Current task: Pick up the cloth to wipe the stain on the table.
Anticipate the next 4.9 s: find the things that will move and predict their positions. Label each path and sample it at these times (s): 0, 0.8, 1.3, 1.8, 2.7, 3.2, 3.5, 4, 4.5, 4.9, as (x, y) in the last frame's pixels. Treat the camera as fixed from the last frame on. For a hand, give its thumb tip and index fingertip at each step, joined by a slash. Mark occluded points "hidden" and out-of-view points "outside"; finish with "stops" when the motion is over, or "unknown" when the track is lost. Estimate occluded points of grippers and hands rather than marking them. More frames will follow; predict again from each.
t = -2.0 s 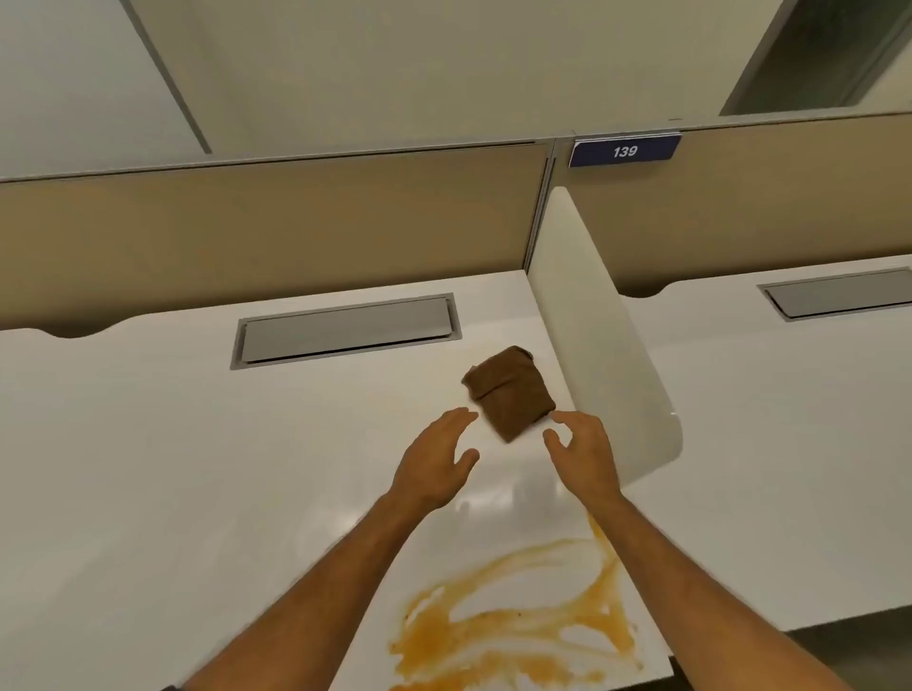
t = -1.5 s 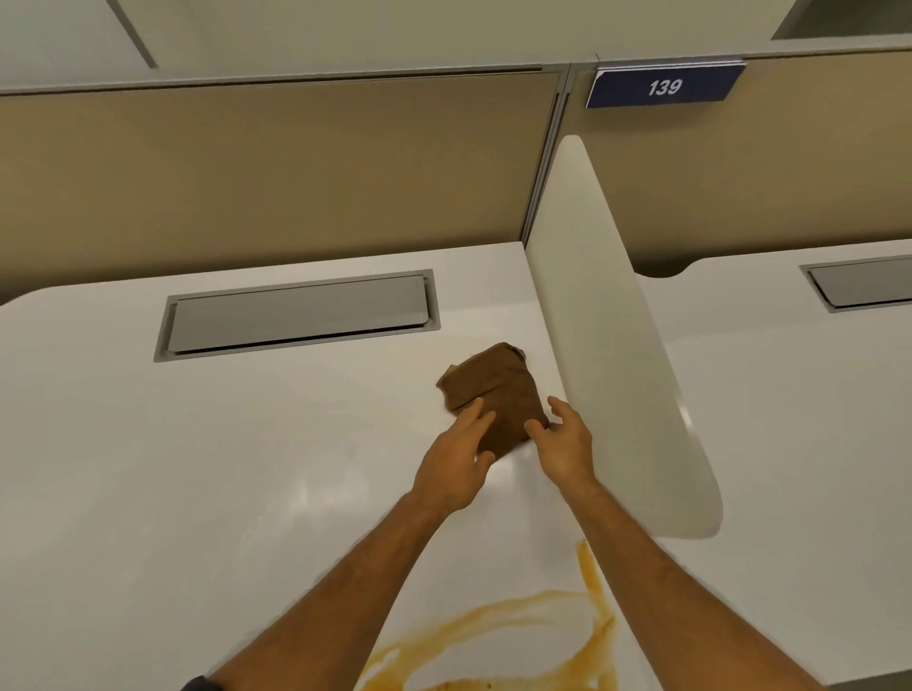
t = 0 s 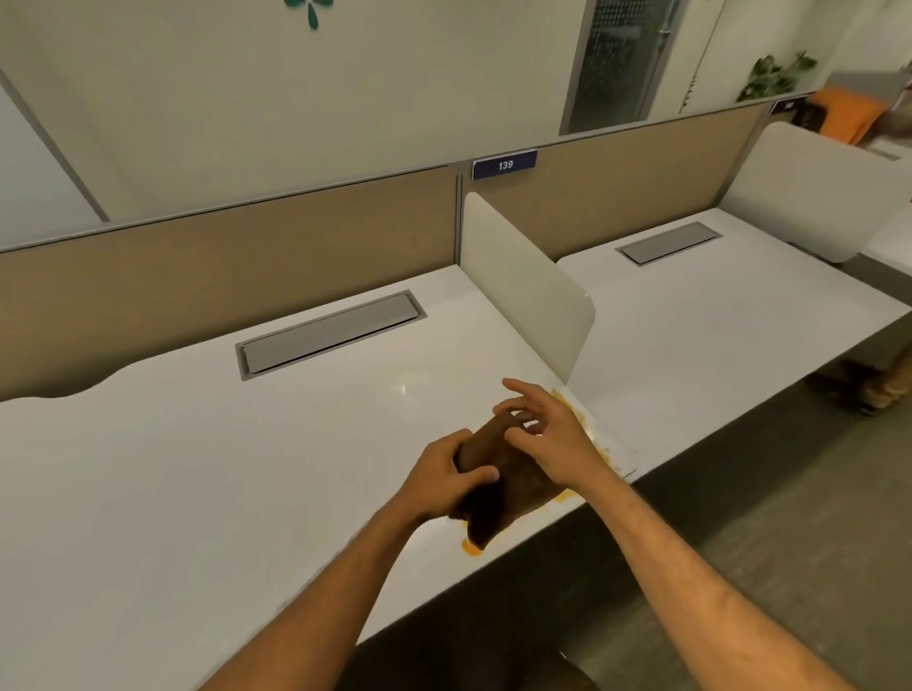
brown cloth: (504, 482) (556, 534) (554, 503) (523, 465) (473, 461) (492, 487) (499, 479) (463, 512) (484, 475) (471, 535)
left hand: (499, 464)/(491, 449) (531, 500)/(533, 494) (465, 527)/(458, 506) (426, 516)/(413, 483) (423, 526)/(414, 489) (424, 525)/(413, 488) (424, 526)/(414, 488) (417, 524)/(413, 490) stops
right hand: (508, 429)/(501, 383) (556, 513)/(542, 506) (543, 502)/(551, 481) (524, 468)/(526, 452) (479, 480)/(470, 446) (498, 488)/(488, 475) (493, 508)/(500, 470) (452, 539)/(454, 502) (479, 489)/(484, 465) (469, 561)/(471, 525)

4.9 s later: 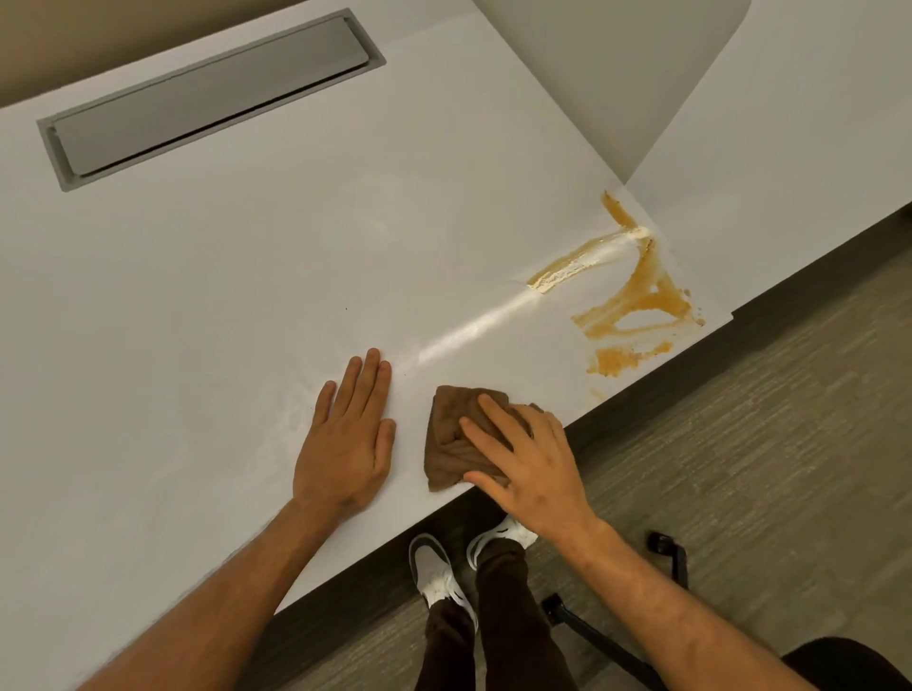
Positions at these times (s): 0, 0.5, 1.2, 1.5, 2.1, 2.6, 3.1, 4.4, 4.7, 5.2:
brown cloth: (473, 435) (512, 366) (376, 321) (453, 401) (562, 379) (578, 421) (552, 335) (541, 364) (577, 353) (597, 365)
left hand: (387, 418)/(377, 364) (388, 419)/(377, 364) (387, 411)/(342, 354) (397, 417)/(355, 358) (399, 421)/(367, 362) (432, 414)/(415, 346) (469, 350)/(444, 293) stops
right hand: (471, 465)/(473, 414) (476, 407)/(523, 349) (380, 356)/(354, 315) (467, 418)/(434, 389) (580, 415)/(582, 360) (585, 436)/(590, 388) (533, 373)/(571, 319) (538, 402)/(530, 340) (607, 379)/(589, 318) (625, 393)/(602, 338)

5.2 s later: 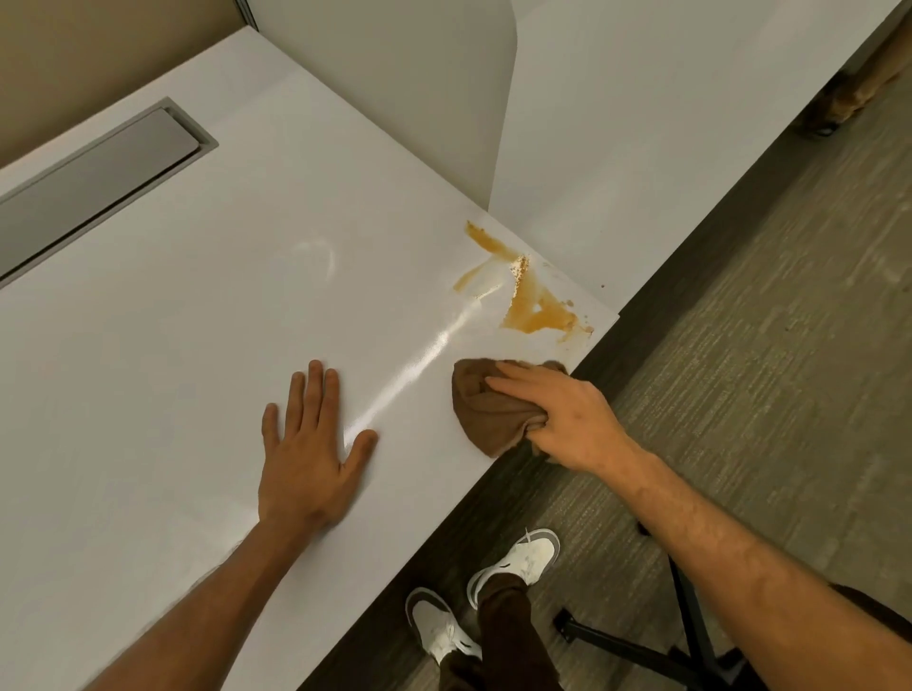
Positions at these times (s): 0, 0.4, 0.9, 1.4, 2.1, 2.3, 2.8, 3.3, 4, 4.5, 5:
brown cloth: (496, 405) (523, 358) (458, 417) (385, 544) (441, 378) (410, 457) (512, 409) (576, 341) (584, 314) (565, 298) (520, 352)
left hand: (366, 430)/(325, 372) (365, 428)/(325, 373) (351, 424)/(323, 373) (340, 423)/(324, 373) (348, 423)/(325, 374) (336, 420)/(324, 374) (359, 433)/(326, 374) stops
right hand: (531, 425)/(493, 376) (533, 381)/(512, 330) (472, 462)/(472, 390) (403, 580)/(382, 521) (431, 413)/(441, 354) (417, 489)/(388, 438) (528, 417)/(523, 361) (609, 378)/(585, 310) (580, 323)/(584, 285) (536, 327)/(572, 277) (498, 392)/(523, 336)

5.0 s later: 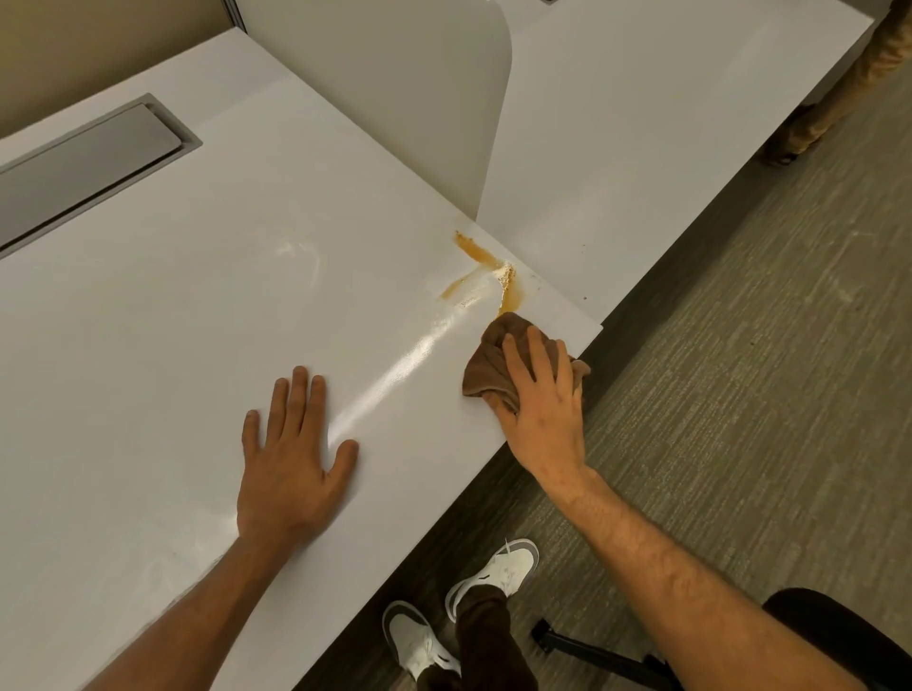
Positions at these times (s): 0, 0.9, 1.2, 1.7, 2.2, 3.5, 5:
brown cloth: (507, 360) (504, 333) (480, 317) (421, 363) (521, 291) (498, 356) (486, 355)
left hand: (345, 440)/(313, 379) (346, 440)/(313, 379) (348, 439)/(312, 379) (353, 434)/(318, 374) (347, 439)/(312, 378) (327, 438)/(311, 379) (329, 437)/(312, 379)
right hand: (485, 401)/(510, 345) (486, 357)/(515, 315) (462, 332)/(479, 287) (416, 378)/(403, 345) (503, 306)/(535, 268) (494, 373)/(496, 326) (480, 348)/(485, 311)

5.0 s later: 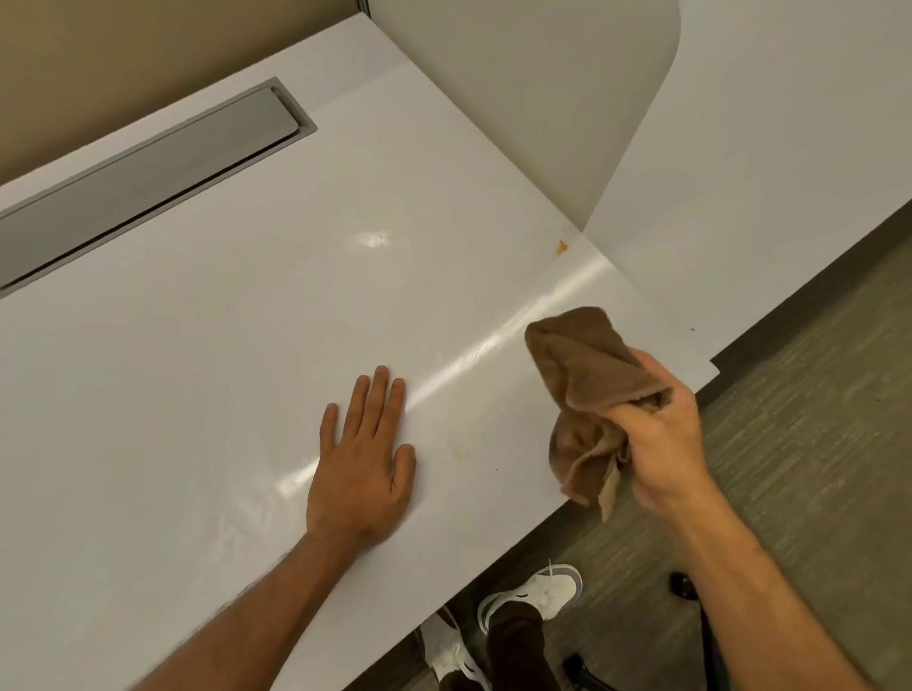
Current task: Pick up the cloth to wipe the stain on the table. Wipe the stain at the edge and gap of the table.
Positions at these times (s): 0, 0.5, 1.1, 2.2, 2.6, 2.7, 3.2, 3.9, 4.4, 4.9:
brown cloth: (589, 392) (541, 247) (446, 414) (418, 379) (477, 492) (513, 501) (607, 585) (785, 476) (779, 328) (666, 259)
left hand: (403, 444)/(393, 381) (403, 442)/(391, 381) (394, 442)/(371, 380) (385, 439)/(352, 383) (428, 469)/(389, 389) (438, 480)/(404, 394) (559, 499)/(551, 413) (630, 328)/(602, 267) (625, 304)/(585, 246) (624, 306)/(589, 246)
right hand: (582, 383)/(594, 342) (535, 246)/(557, 211) (453, 446)/(432, 386) (428, 413)/(407, 358) (493, 523)/(467, 460) (522, 528)/(505, 469) (608, 592)/(619, 545) (764, 481)/(812, 438) (765, 322)/(786, 286) (664, 245)/(670, 231)

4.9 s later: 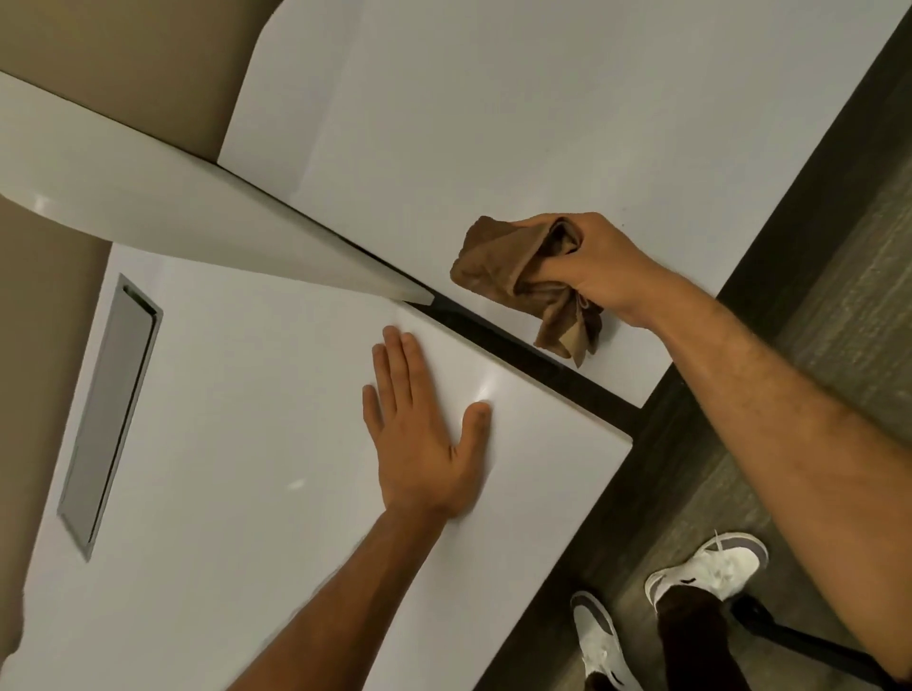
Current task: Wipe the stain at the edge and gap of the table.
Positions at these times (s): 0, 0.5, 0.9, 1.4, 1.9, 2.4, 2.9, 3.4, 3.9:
brown cloth: (524, 278) (487, 314) (566, 357) (471, 312) (494, 316) (496, 333) (537, 314) (539, 360) (488, 331)
right hand: (512, 259)/(510, 237) (476, 311)/(457, 291) (564, 345)/(540, 328) (474, 314)/(460, 301) (496, 314)/(485, 301) (496, 336)/(482, 316) (534, 312)/(520, 291) (543, 370)/(527, 346) (506, 338)/(491, 313)

